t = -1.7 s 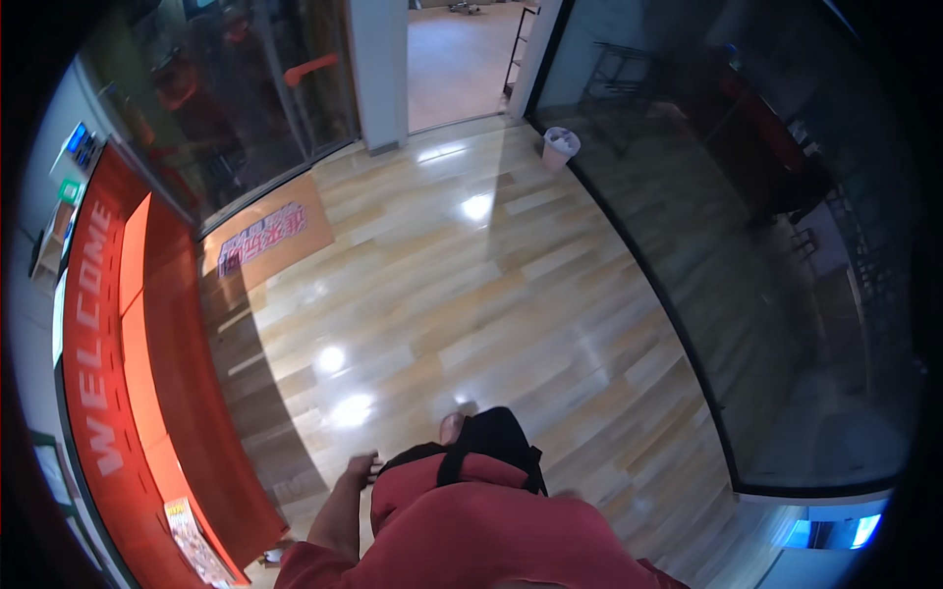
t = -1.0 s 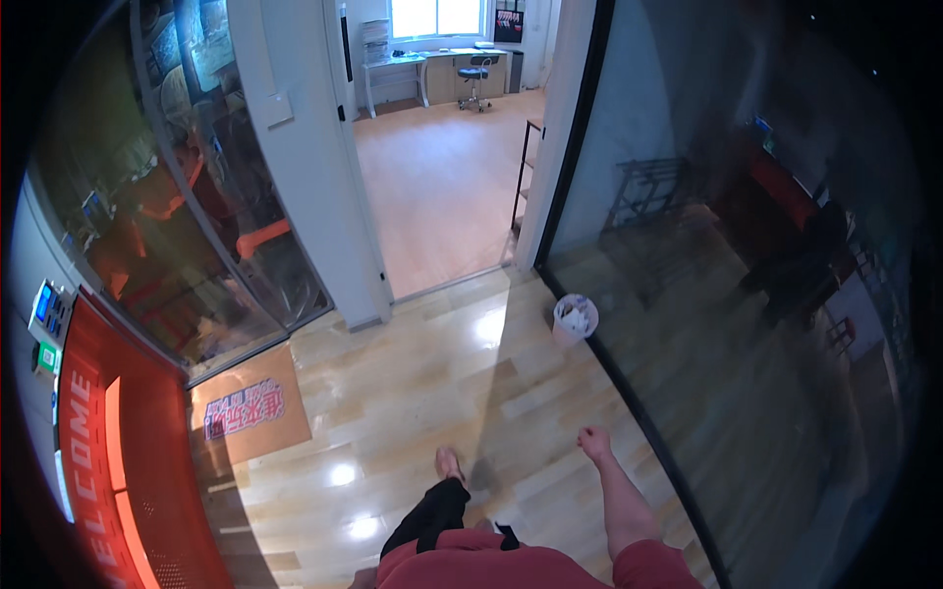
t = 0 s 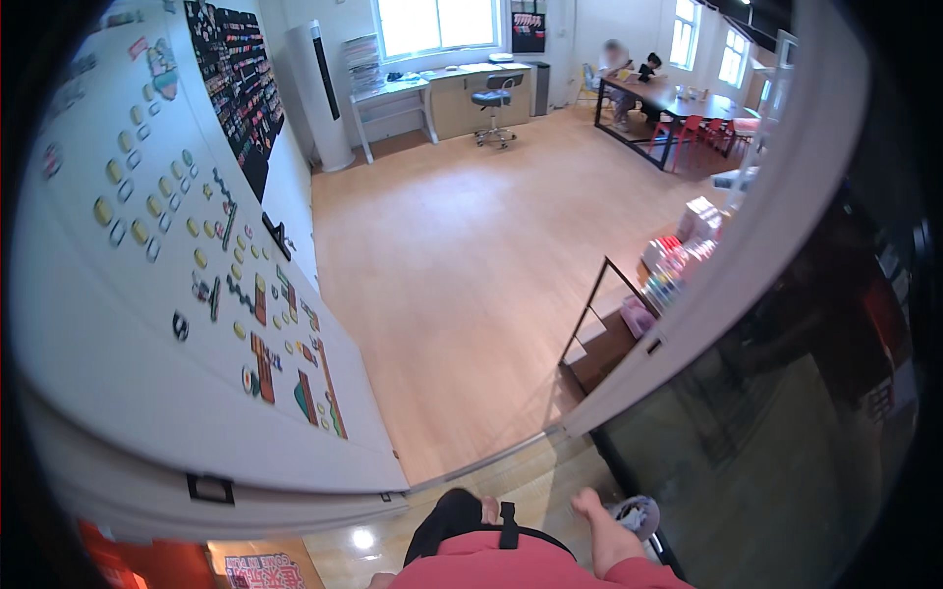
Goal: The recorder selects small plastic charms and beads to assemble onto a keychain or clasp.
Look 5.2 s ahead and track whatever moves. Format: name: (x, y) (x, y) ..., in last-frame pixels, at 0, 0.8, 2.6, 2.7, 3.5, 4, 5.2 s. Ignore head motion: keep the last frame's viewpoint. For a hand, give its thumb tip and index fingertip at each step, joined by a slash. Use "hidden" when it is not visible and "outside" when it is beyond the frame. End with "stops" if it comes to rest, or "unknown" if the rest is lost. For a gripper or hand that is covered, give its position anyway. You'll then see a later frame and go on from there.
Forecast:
left hand: (385, 558)/(381, 559) (438, 251)/(436, 256) (542, 22)/(548, 25) (543, 22)/(549, 25) (542, 25)/(546, 29) (531, 38)/(532, 41) (534, 48)/(536, 49)
right hand: (571, 502)/(573, 502) (565, 342)/(570, 346) (574, 77)/(573, 79) (575, 74)/(574, 76) (549, 36)/(549, 38) stops

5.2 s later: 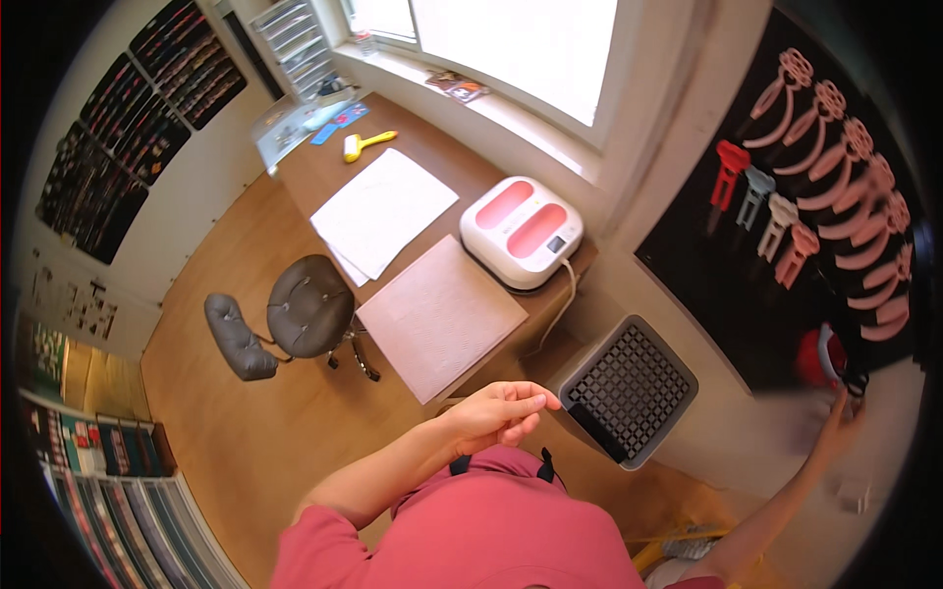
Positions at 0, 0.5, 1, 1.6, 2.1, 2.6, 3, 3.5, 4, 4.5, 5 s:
left hand: (540, 397)/(552, 405) (497, 387)/(507, 394) (457, 410)/(465, 422) (319, 443)/(329, 442) (243, 460)/(247, 449) (192, 409)/(197, 406) (178, 353)/(181, 350) (170, 295)/(174, 294) (185, 247)/(188, 247) (186, 230)/(190, 230) (188, 231)/(191, 231)
right hand: (846, 388)/(858, 392) (539, 410)/(532, 389) (395, 501)/(380, 467) (297, 463)/(295, 446) (241, 360)/(242, 355) (227, 317)/(227, 290) (229, 319)/(232, 298) (243, 276)/(248, 275) (312, 137)/(315, 137) (320, 140)/(325, 140) (323, 134)/(328, 135)

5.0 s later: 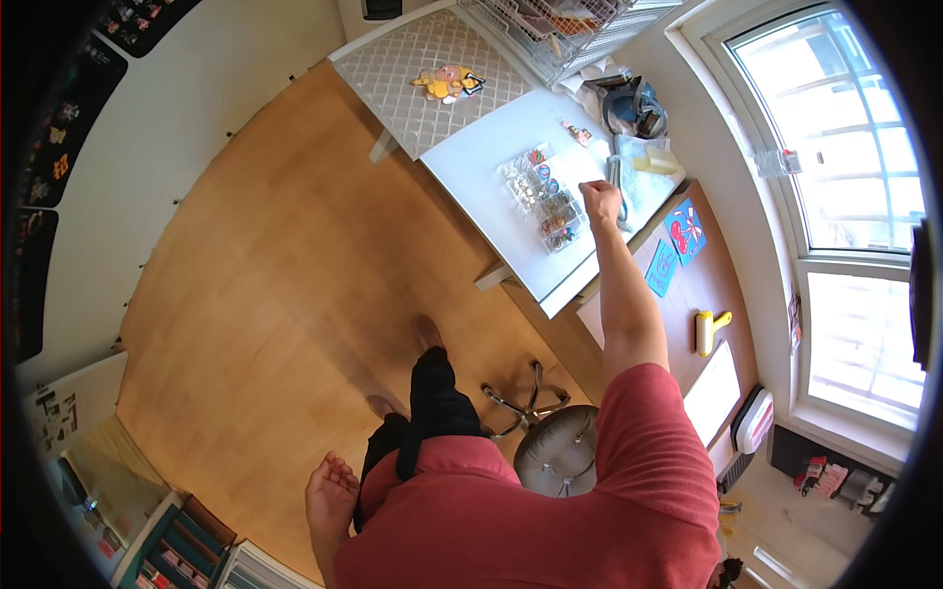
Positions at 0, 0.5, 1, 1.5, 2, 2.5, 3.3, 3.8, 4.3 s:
small black-handled pliers: hidden hidden hidden (176, 588) (176, 588) (183, 586) (139, 526) (80, 500) (88, 504)
left hand: (323, 461)/(330, 456) (306, 516)/(310, 512) (295, 565)/(291, 561) (233, 573)/(233, 568) (188, 584)/(190, 584) (193, 584)/(197, 587) (148, 521)/(149, 521) (87, 498)/(87, 496) (95, 502)/(95, 502)
right hand: (580, 188)/(585, 191) (309, 449)/(304, 445) (233, 512)/(239, 517) (167, 527)/(172, 531) (150, 484)/(154, 489) (155, 448)/(158, 452) unknown

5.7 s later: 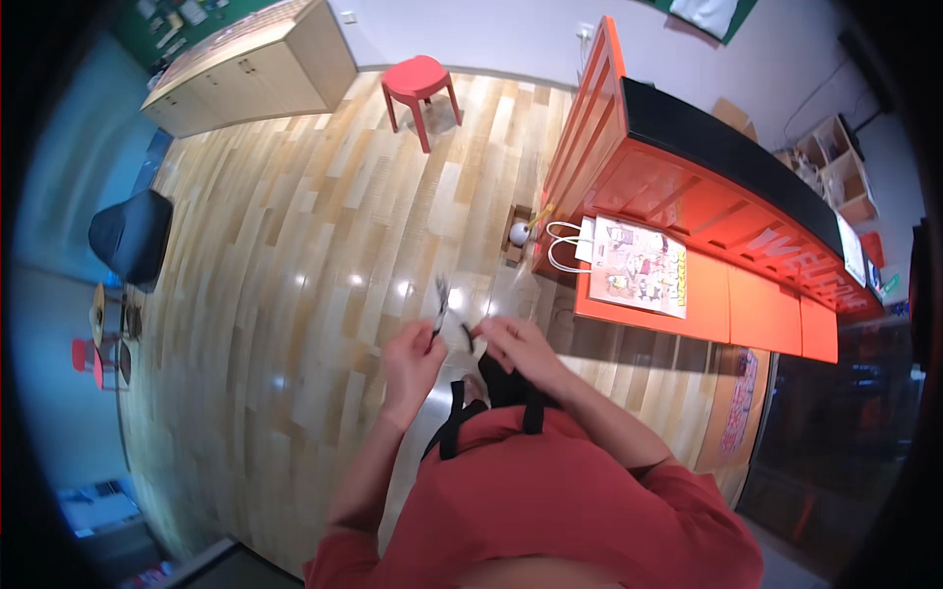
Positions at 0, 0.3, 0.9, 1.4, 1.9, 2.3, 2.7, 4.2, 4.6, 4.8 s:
small black-handled pliers: (448, 312) (450, 149) (486, 16) (580, 13) (592, 82) (606, 96) hidden hidden (705, 139) (723, 134)
left hand: (434, 342)/(431, 329) (434, 196)/(431, 188) (469, 43)/(471, 44) (553, 14)/(551, 18) (573, 68)/(575, 70) (597, 51)/(596, 54) (648, 78)/(648, 80) (732, 158)/(734, 157) (724, 157)/(730, 157) (725, 157)/(731, 156)
right hand: (486, 322)/(475, 340) (458, 183)/(454, 199) (484, 32)/(481, 44) (570, 26)/(564, 36) (578, 90)/(573, 100) (587, 100)/(585, 110) (622, 93)/(619, 92) (686, 125)/(682, 125) (694, 133)/(692, 134) (709, 132)/(704, 131)

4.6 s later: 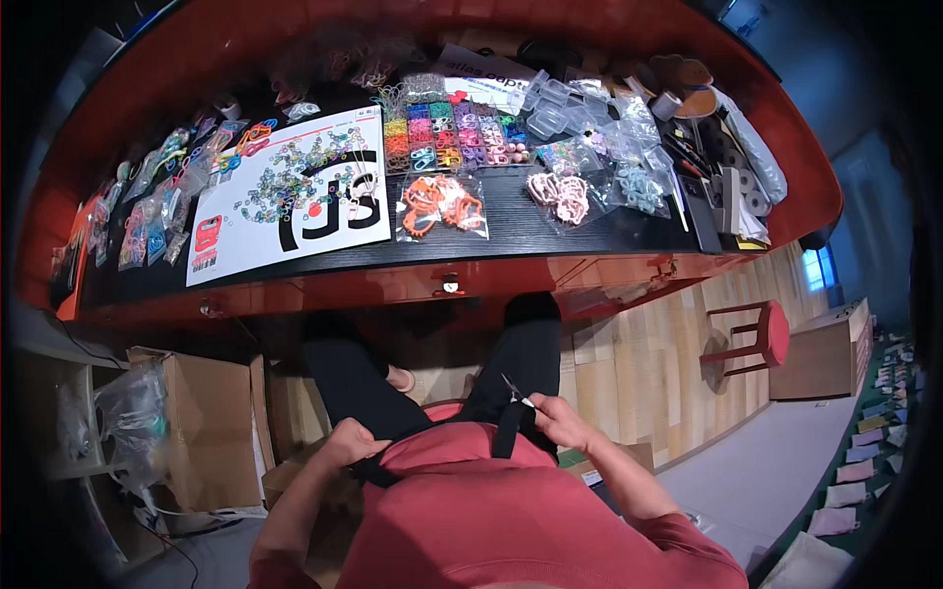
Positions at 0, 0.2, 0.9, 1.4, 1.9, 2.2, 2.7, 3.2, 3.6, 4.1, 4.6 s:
small black-handled pliers: (519, 395) (538, 362) (607, 167) (605, 184) stops
pale pink keychain clasp with charm: (362, 190) (362, 190) (362, 190) (362, 190) (362, 190) (358, 196) (358, 187) (362, 174) (371, 174) (378, 178) (386, 204)
left hand: (386, 446)/(367, 456) (388, 443)/(366, 456) (389, 426)/(371, 442) (355, 340)/(351, 339) (353, 224)/(341, 213) (362, 217)/(350, 213) (352, 204)/(346, 205) (370, 192)/(362, 182) (366, 183)/(360, 180) (373, 186)/(369, 175) (380, 204)/(378, 190)
right hand: (530, 415)/(528, 416) (554, 375)/(564, 372) (606, 178)/(626, 169) (524, 206)/(509, 183) (485, 190)/(476, 172) (397, 187)/(379, 182) (388, 176)/(383, 172) (391, 165)/(390, 161) (407, 176)/(400, 168) (396, 185)/(399, 174) (403, 199)/(409, 188)

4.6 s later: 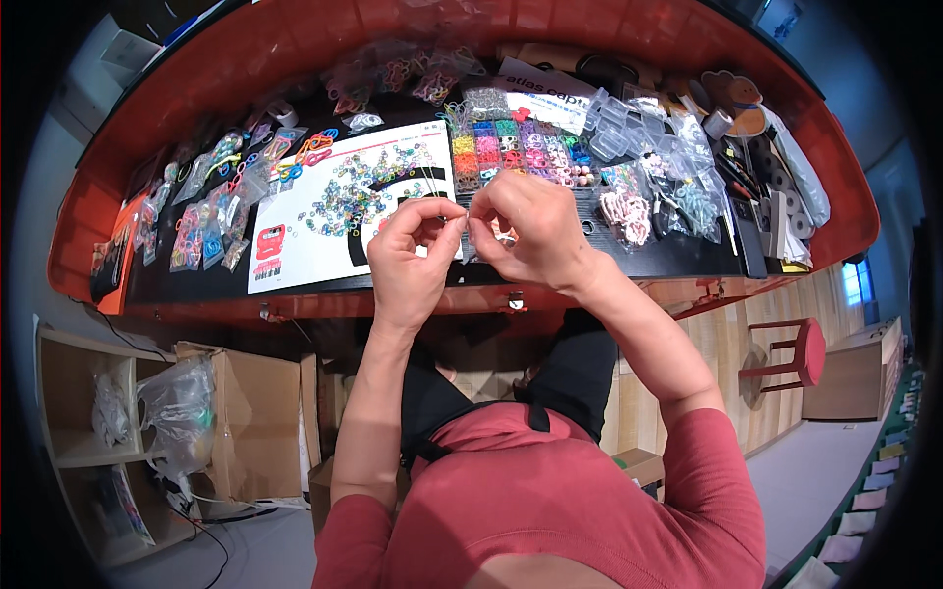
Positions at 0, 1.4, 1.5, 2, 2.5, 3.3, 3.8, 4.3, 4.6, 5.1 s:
pale pink keychain clasp with charm: (467, 227) (472, 235) (472, 235) (479, 231) (489, 236) (490, 238) (489, 241) (494, 245) (494, 250) (504, 255)
dark metal ring tool: (586, 228) (586, 228) (586, 228) (586, 228) (586, 228) (586, 228) (586, 228) (565, 232) (551, 234) (526, 243)
left hand: (458, 223)/(456, 210) (461, 219)/(452, 204) (460, 220)/(452, 204) (465, 223)/(459, 212) (475, 232)/(474, 216) (467, 234)/(463, 225) (467, 240)/(463, 227) (476, 252)/(473, 235) (477, 252)/(476, 234) (494, 258)/(498, 243)
right hand: (482, 222)/(490, 213) (484, 229)/(488, 208) (484, 228)/(488, 208) (482, 234)/(483, 214) (494, 231)/(491, 220) (520, 249)/(519, 233) (657, 239)/(658, 233) (582, 231)/(587, 227) (563, 232)/(553, 234) (542, 238)/(525, 243)

